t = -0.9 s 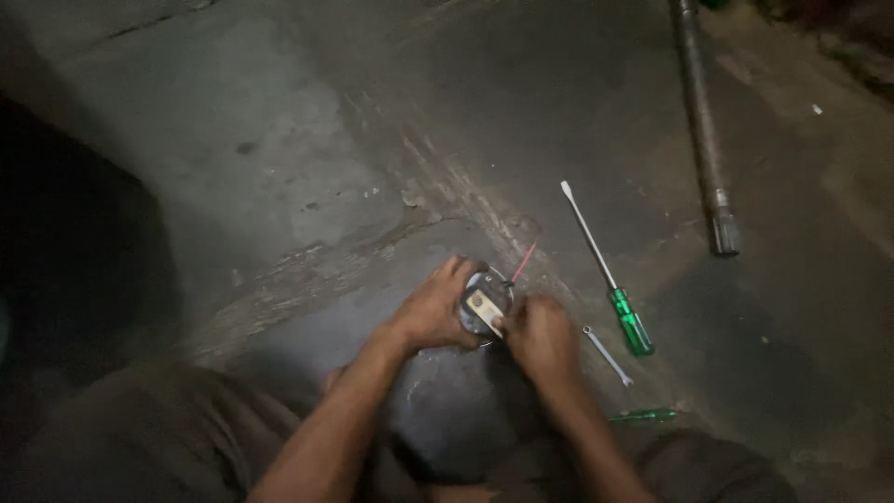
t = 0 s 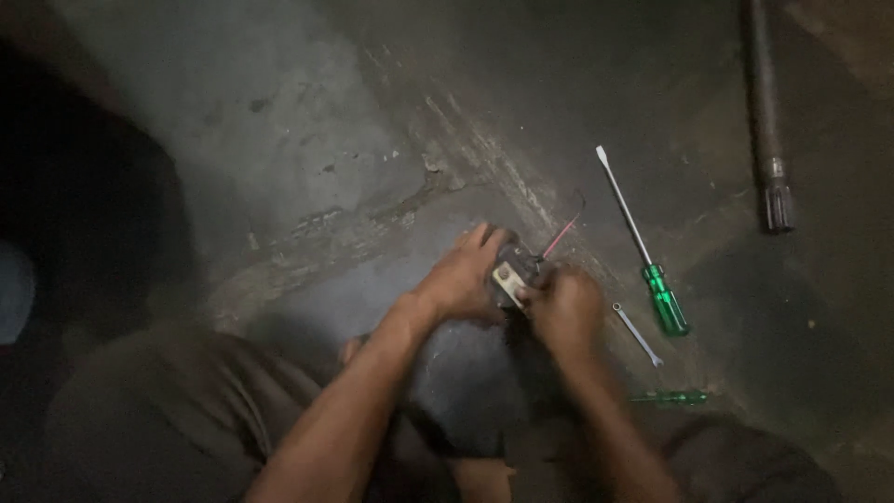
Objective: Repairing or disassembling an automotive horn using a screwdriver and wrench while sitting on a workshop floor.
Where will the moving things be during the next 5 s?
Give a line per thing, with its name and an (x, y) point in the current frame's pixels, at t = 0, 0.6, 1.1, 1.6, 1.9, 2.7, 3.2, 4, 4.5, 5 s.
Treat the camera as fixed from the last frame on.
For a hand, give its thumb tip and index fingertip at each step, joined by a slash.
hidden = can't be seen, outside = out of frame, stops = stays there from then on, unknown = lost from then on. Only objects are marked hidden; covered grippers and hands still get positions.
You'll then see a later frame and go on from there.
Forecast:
round metal horn with chrome grille, bracket and red wire: (511, 277) (503, 280) (504, 270) (496, 277) (498, 279) (495, 337) (500, 329) (499, 338) (504, 341) (496, 354)
left hand: (495, 319)/(510, 238) (489, 321)/(509, 237) (509, 318)/(493, 234) (530, 329)/(539, 272) (513, 333)/(533, 256) (491, 281)/(499, 297) (523, 276)/(509, 275) (525, 287)/(532, 296) (532, 293)/(535, 303) (528, 299)/(526, 300)
right hand: (515, 295)/(535, 292) (521, 302)/(543, 299) (565, 298)/(573, 297) (599, 323)/(594, 330) (593, 321)/(588, 326) (550, 334)/(548, 330) (535, 335)/(538, 332) (522, 347)/(544, 349) (527, 352)/(541, 353) (504, 333)/(526, 327)

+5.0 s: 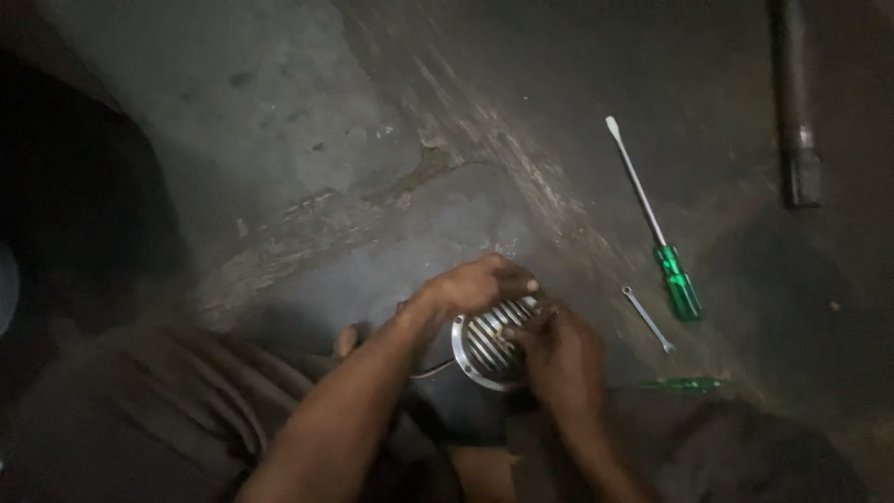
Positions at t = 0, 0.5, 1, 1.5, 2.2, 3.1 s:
right hand: (506, 321)/(530, 313) (495, 317)/(515, 317) (509, 320)/(524, 316) (502, 319)/(521, 320) (551, 336)/(551, 331) (524, 318)/(534, 304)

